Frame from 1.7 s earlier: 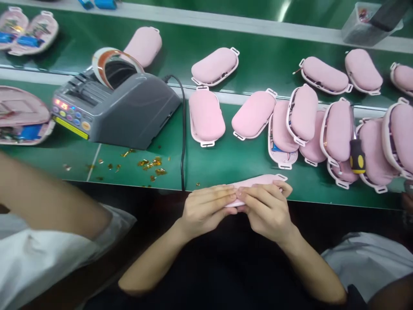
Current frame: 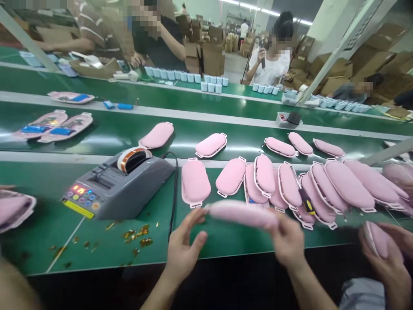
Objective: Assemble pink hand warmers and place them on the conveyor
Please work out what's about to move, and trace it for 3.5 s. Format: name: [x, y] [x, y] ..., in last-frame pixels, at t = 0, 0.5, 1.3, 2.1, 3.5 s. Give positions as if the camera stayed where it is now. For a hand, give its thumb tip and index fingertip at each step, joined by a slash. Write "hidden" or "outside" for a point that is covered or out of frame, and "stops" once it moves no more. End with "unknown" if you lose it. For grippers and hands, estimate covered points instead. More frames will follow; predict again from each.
pink hand warmer: [243, 214] [250, 184] [258, 148] stops
pink hand warmer: [211, 145] [211, 145] [209, 265] [204, 270] [203, 268]
left hand: [207, 227]/[208, 209] [215, 220]/[219, 206] [206, 306]/[199, 238] [191, 302]/[192, 249] [191, 301]/[196, 261]
right hand: [265, 215]/[256, 205] [232, 142]/[233, 134] [210, 253]/[205, 237] [206, 235]/[209, 236] [204, 246]/[196, 250]

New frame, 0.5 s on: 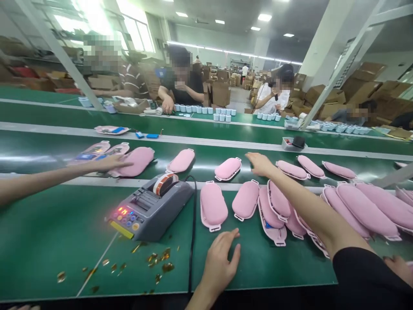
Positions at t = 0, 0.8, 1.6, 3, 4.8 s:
pink hand warmer: [267, 208] [270, 173] stops
pink hand warmer: [228, 169] [237, 293] [230, 302] [231, 297] [224, 303]
left hand: [236, 246]/[240, 230] outside/[223, 265] outside/[213, 279] outside/[219, 292] unknown
right hand: [246, 168]/[246, 160] [236, 280]/[228, 264] [227, 263]/[230, 265] [229, 273]/[221, 277] [222, 279]/[216, 282]

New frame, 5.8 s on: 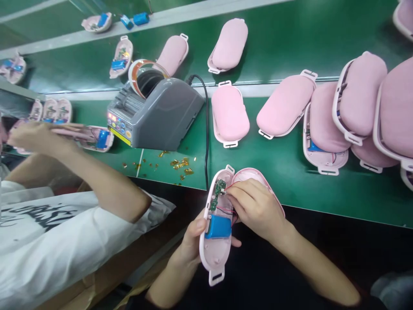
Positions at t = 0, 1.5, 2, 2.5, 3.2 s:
pink hand warmer: [224, 220] [230, 217] [233, 218] [242, 214] [241, 211]
left hand: [204, 220]/[227, 214] [212, 220]/[234, 203] [208, 249]/[235, 205] [231, 263]/[236, 190] [252, 263]/[233, 182]
right hand: [231, 195]/[225, 194] [233, 190]/[226, 184] [269, 193]/[274, 174] [274, 206]/[289, 188] [258, 214]/[257, 189]

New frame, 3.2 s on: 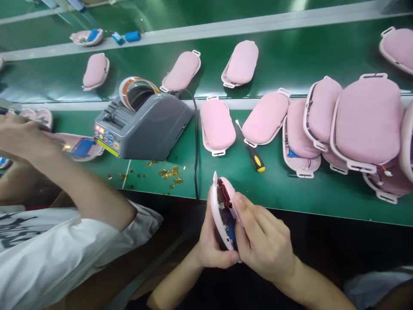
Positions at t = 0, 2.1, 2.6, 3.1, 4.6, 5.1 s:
pink hand warmer: [227, 215] [249, 184] [249, 192] [249, 205] [367, 55] [357, 41]
pink hand warmer: [241, 63] [241, 63] [241, 63] [241, 63] [241, 63] [289, 71]
right hand: [243, 218]/[238, 192] [395, 247]/[385, 226] outside [277, 221]/[276, 217] [409, 131]/outside [276, 29]/[288, 17]

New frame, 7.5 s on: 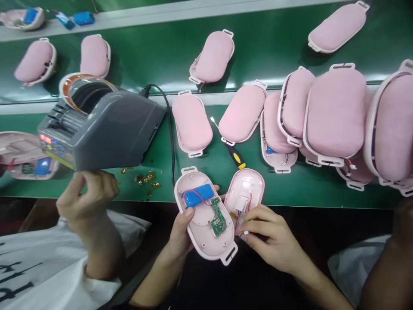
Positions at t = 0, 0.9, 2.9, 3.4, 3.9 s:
pink hand warmer: [216, 212] [217, 214] [228, 213] stops
left hand: [194, 211]/[227, 207] [195, 222]/[209, 191] unknown
right hand: [242, 232]/[236, 235] [230, 229]/[217, 225] [220, 220]/[224, 223] [251, 197]/[258, 197] [249, 200]/[247, 203]

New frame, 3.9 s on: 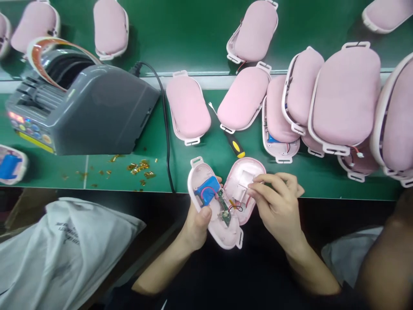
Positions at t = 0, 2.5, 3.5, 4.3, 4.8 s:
pink hand warmer: [225, 201] [223, 206] [226, 222] [235, 213] [229, 210]
right hand: [249, 189]/[247, 192] [240, 216]/[236, 191] [241, 265]/[240, 192] [252, 232]/[241, 196] [247, 249]/[234, 203]

